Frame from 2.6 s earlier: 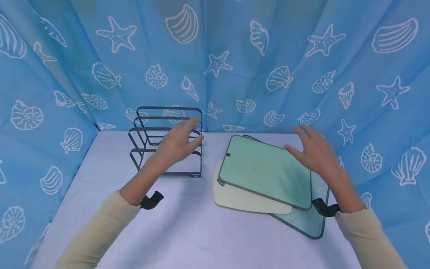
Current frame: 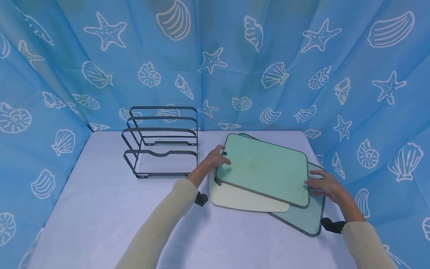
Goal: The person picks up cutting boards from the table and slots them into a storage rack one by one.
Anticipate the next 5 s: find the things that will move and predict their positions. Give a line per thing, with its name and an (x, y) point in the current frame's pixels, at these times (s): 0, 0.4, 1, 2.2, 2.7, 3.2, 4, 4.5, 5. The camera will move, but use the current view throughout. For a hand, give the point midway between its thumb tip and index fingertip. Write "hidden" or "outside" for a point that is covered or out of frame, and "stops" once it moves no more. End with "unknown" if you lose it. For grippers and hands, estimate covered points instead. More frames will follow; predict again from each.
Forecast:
green cutting board with grey rim: (263, 170) (263, 169) (263, 169) (267, 169) (275, 164) (278, 162) (280, 145) (275, 130) (263, 121)
left hand: (231, 153) (230, 153) (230, 157) (230, 157) (233, 153) (232, 151) (224, 134) (214, 123) (202, 116)
right hand: (307, 176) (306, 176) (304, 178) (309, 181) (318, 176) (322, 172) (329, 160) (325, 147) (315, 136)

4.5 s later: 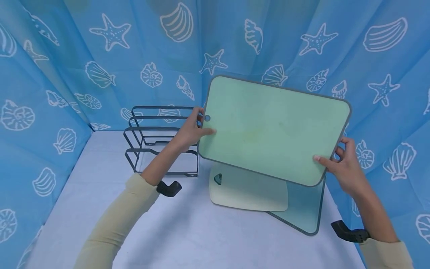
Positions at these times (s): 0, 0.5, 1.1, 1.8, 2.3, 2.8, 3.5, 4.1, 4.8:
green cutting board with grey rim: (274, 129) (263, 120) (244, 106) (220, 95) (207, 85) (190, 79) (174, 76) (168, 72) (162, 77)
left hand: (215, 122) (203, 115) (185, 107) (165, 96) (153, 88) (140, 82) (127, 77) (121, 73) (119, 79)
right hand: (323, 147) (313, 136) (297, 118) (277, 102) (266, 90) (252, 85) (235, 81) (229, 79) (222, 82)

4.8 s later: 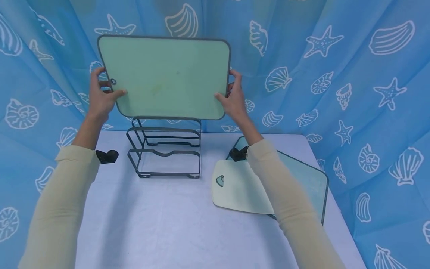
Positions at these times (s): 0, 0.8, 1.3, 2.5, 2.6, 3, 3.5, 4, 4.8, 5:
green cutting board with grey rim: (166, 78) (165, 90) (165, 97) (167, 107) (168, 108) (167, 111) (168, 116) (167, 119) stops
left hand: (123, 79) (125, 93) (128, 100) (131, 109) (131, 110) (132, 113) (134, 118) (135, 121) (118, 118) (117, 120)
right hand: (226, 84) (221, 95) (220, 100) (219, 112) (219, 112) (218, 115) (218, 119) (218, 121) (224, 122) (230, 123)

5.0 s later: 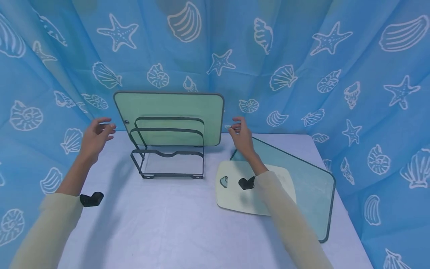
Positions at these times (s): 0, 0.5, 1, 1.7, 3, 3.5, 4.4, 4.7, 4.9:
left hand: (120, 121) (130, 129) (156, 152) (191, 176) (217, 184) (221, 179) (224, 182) stops
right hand: (234, 124) (248, 131) (256, 144) (269, 163) (294, 185) stops

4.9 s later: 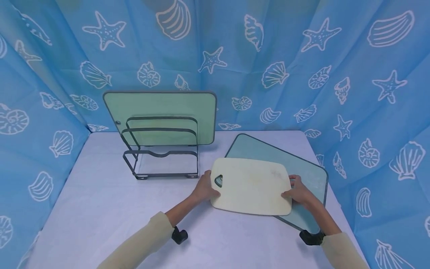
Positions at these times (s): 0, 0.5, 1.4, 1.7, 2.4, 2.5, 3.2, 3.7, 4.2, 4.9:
small cream cutting board: (251, 186) (252, 183) (256, 169) (255, 162) (240, 150) (237, 149) (211, 134) (193, 122) (180, 111) (164, 101)
left hand: (218, 181) (218, 178) (216, 162) (212, 155) (193, 145) (191, 144) (164, 132) (147, 122) (136, 112) (124, 104)
right hand: (286, 183) (287, 182) (296, 170) (298, 163) (287, 151) (285, 150) (265, 132) (250, 121) (237, 109) (221, 99)

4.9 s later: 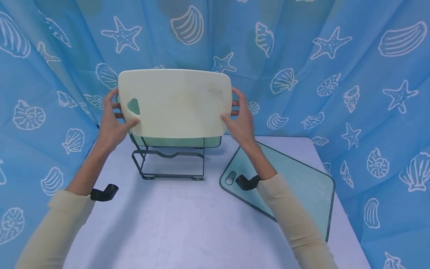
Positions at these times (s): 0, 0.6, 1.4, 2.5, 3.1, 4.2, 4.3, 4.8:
small cream cutting board: (175, 103) (170, 95) (171, 101) (173, 117) (172, 125) (172, 136) stops
left hand: (136, 104) (130, 94) (134, 101) (138, 117) (138, 123) (142, 133) stops
right hand: (230, 103) (224, 96) (222, 101) (220, 116) (218, 124) (216, 135) stops

